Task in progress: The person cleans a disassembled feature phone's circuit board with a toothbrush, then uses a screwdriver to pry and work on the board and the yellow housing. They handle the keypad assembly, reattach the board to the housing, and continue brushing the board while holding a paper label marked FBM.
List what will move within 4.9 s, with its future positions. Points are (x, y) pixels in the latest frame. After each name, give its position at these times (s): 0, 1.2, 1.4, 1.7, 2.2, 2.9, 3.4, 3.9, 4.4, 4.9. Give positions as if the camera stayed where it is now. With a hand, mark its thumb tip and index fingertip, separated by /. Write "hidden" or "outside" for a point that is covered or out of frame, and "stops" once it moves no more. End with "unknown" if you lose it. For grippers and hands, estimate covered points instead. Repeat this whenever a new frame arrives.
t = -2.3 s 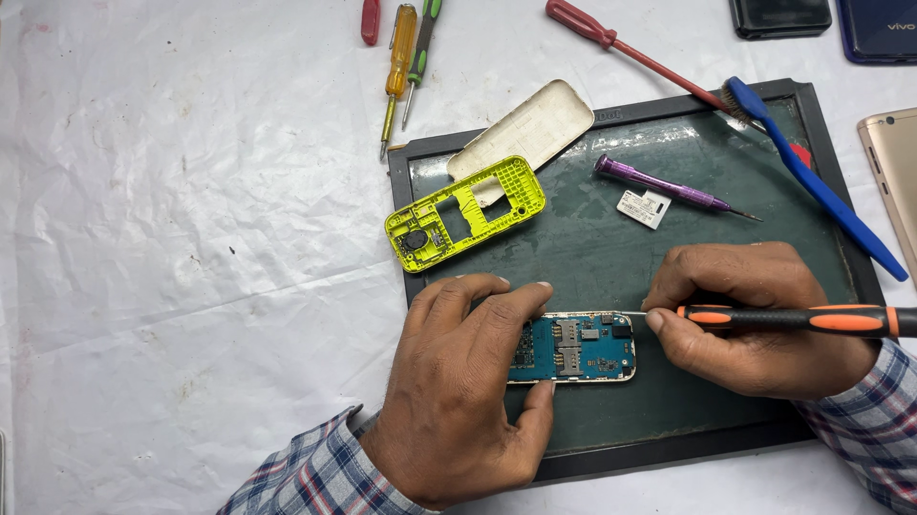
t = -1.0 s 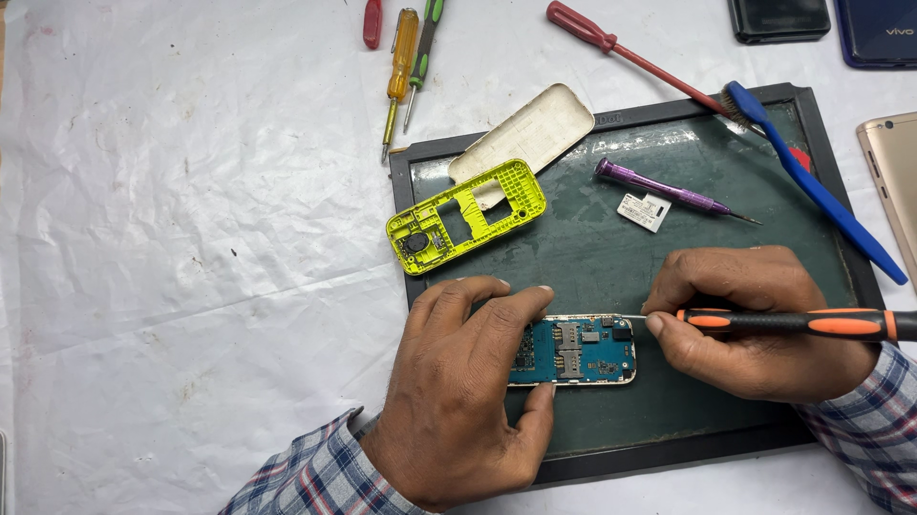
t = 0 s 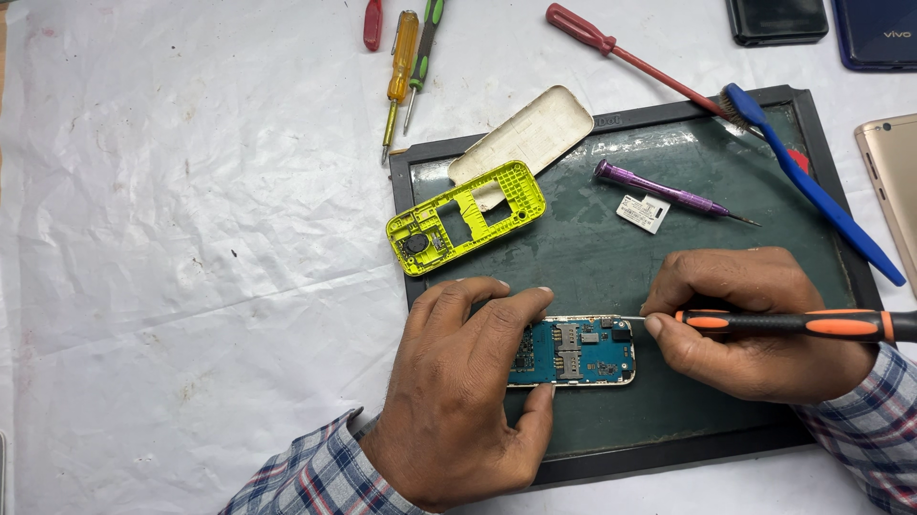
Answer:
orange and black screwdriver: (774, 325) (772, 324) (770, 323) (771, 324) (771, 324) (769, 325) (771, 324) (771, 324) (750, 346) (752, 341)
right hand: (657, 331)/(663, 332) (656, 331)/(663, 330) (654, 331)/(661, 331) (655, 331)/(663, 332) (655, 332)/(662, 333) (654, 331)/(662, 331) (654, 331)/(661, 332) (654, 331)/(661, 331) (633, 358)/(639, 353) (633, 355)/(638, 350)

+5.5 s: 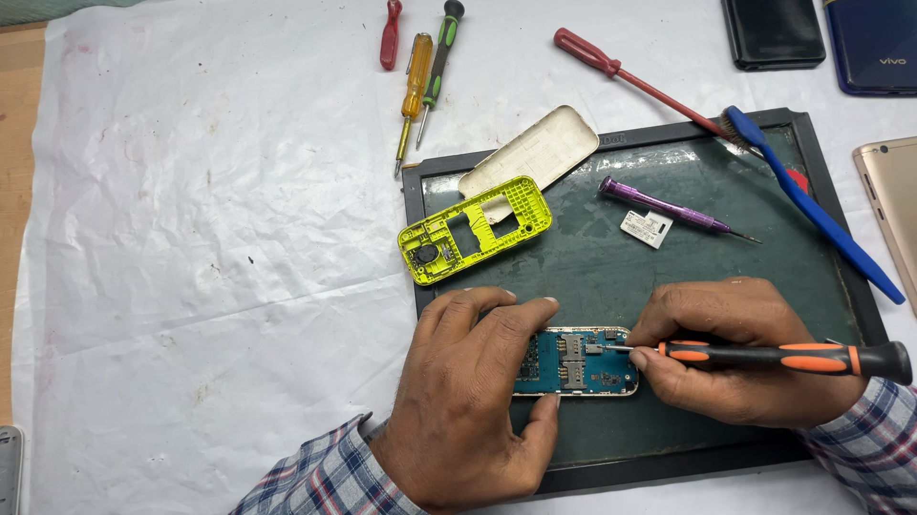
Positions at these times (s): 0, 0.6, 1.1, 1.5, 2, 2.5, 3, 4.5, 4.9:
orange and black screwdriver: (757, 356) (756, 355) (756, 352) (759, 351) (758, 351) (759, 349) (769, 346) (777, 342) (791, 305)
white keypad phone body with blue circuit board: (556, 362) (555, 362) (555, 361) (556, 360) (555, 361) (554, 360) (557, 359) (602, 336) (552, 298)
left hand: (545, 405)/(551, 302) (545, 405)/(550, 300) (544, 402)/(549, 301) (544, 399)/(542, 305) (542, 401)/(542, 302) (544, 409)/(548, 300) (551, 402)/(544, 306) (566, 378)/(557, 308) (523, 329)/(520, 277)
right hand: (640, 368)/(640, 361) (641, 367)/(641, 360) (640, 365)/(640, 358) (643, 361)/(641, 354) (642, 361)/(640, 355) (644, 360)/(643, 353) (657, 343)/(654, 334) (676, 322)/(637, 294) (688, 266)/(676, 228)

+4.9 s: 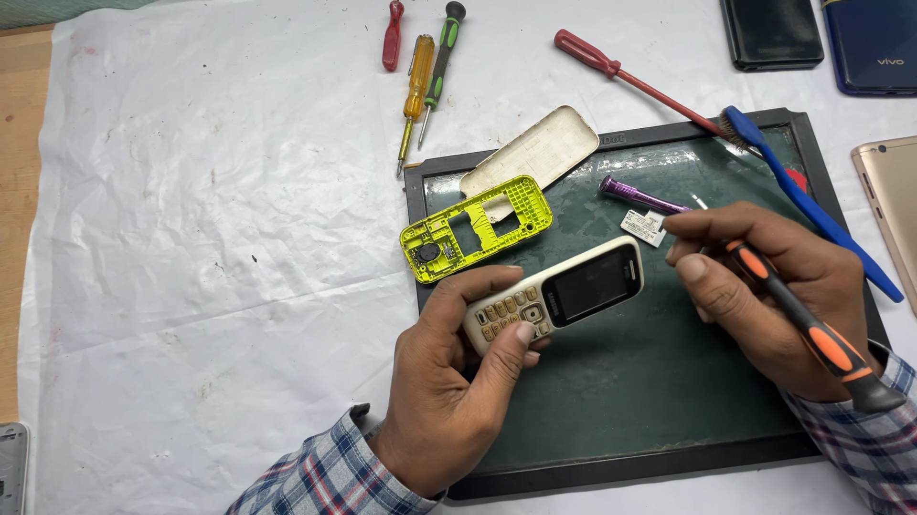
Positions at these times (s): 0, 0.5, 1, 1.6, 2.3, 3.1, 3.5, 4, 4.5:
orange and black screwdriver: (791, 305) (773, 313) (779, 316) (775, 314) (797, 316) (779, 310) (763, 298) (758, 265) (765, 259)
left hand: (524, 328)/(521, 277) (523, 337)/(513, 262) (526, 341)/(512, 263) (528, 341)/(517, 265) (516, 311)/(527, 271) (532, 358)/(520, 274) (526, 349)/(504, 275) (540, 357)/(500, 267) (537, 360)/(502, 267)
right hand: (689, 265)/(677, 228) (695, 269)/(670, 252) (694, 271)/(665, 251) (691, 273)/(665, 250) (721, 260)/(675, 243) (682, 281)/(672, 264) (671, 279)/(656, 242) (665, 275)/(647, 249) (674, 268)/(654, 244)

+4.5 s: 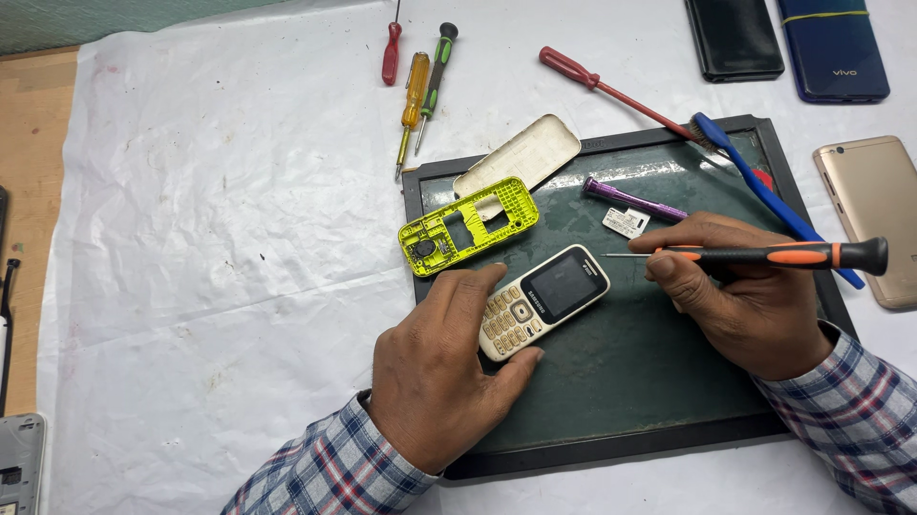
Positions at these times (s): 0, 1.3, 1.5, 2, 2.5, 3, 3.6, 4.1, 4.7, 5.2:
orange and black screwdriver: (745, 256) (722, 281) (729, 285) (683, 307) (738, 288) (764, 280) (677, 231) (591, 217) (622, 242) (628, 273)
white keypad phone body with blue circuit board: (540, 300) (581, 289) (580, 297) (561, 305) stops
yellow phone housing: (468, 226) (468, 226) (468, 226) (468, 226) (468, 226) (468, 226) (468, 226) (468, 213) (498, 239) (454, 261)
left hand: (532, 358)/(497, 268) (529, 351)/(507, 280) (555, 371)/(512, 270) (555, 375)/(504, 272) (556, 382)/(513, 276) (512, 345)/(482, 279) (396, 167)/(383, 147) (456, 212)/(417, 152) (484, 274)/(451, 194) (428, 252)/(459, 215)
right hand: (660, 267)/(641, 245) (650, 278)/(654, 259) (653, 280)/(659, 262) (640, 303)/(626, 285) (659, 269)/(640, 217) (679, 266)/(682, 239) (623, 228)/(599, 197) (563, 212)/(534, 169) (567, 292)/(557, 219) (584, 277)/(568, 232)

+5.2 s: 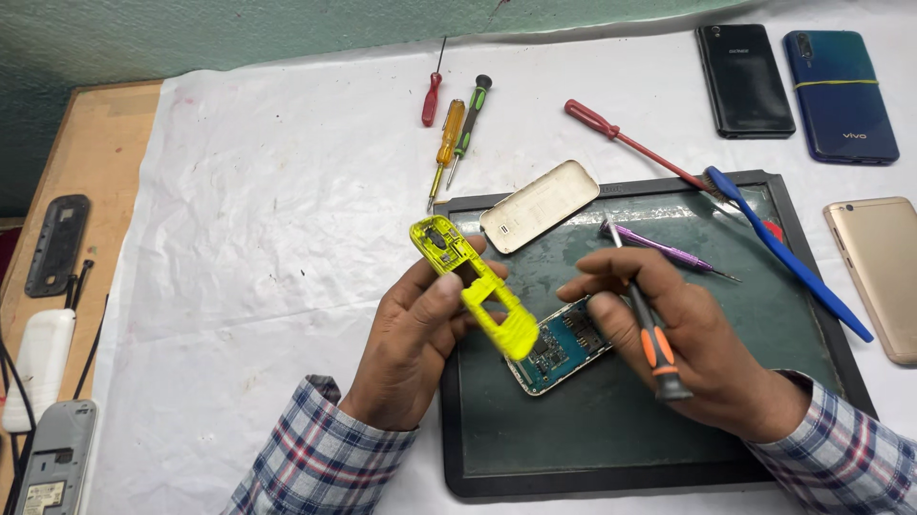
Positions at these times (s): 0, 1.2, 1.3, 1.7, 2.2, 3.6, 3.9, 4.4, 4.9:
orange and black screwdriver: (642, 310) (713, 358) (707, 371) (697, 375) (719, 354) (727, 354) (707, 384) stops
yellow phone housing: (474, 288) (520, 368) (522, 370) (523, 372) stops
left hand: (450, 278)/(481, 244) (496, 315)/(559, 329) (496, 317)/(560, 327) (500, 321)/(564, 327) (502, 321)/(565, 314) (498, 321)/(563, 315) (502, 322)/(568, 321) (504, 325)/(568, 315) (504, 323)/(568, 313)
right hand: (599, 312)/(585, 267) (644, 356)/(644, 318) (638, 369)/(637, 330) (630, 378)/(629, 339) (655, 346)/(656, 312) (659, 346)/(660, 315) (637, 382)/(632, 340) stops

